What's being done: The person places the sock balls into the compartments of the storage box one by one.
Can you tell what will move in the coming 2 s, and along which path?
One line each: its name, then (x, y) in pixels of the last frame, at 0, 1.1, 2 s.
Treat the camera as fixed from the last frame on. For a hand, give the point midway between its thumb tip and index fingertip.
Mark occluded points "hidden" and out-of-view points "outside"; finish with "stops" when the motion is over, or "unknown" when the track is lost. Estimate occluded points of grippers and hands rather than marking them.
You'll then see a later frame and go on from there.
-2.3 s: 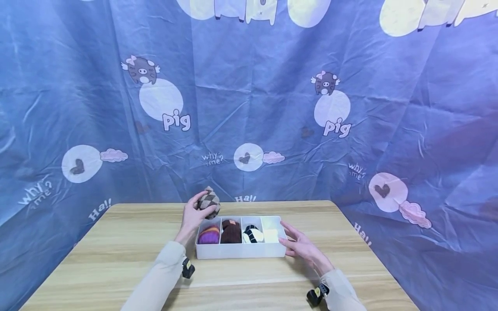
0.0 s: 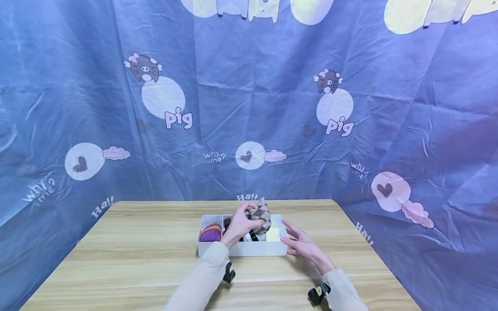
brown checkered sock ball: (259, 218) (274, 224) (276, 230)
left hand: (265, 219) (280, 223) (282, 232)

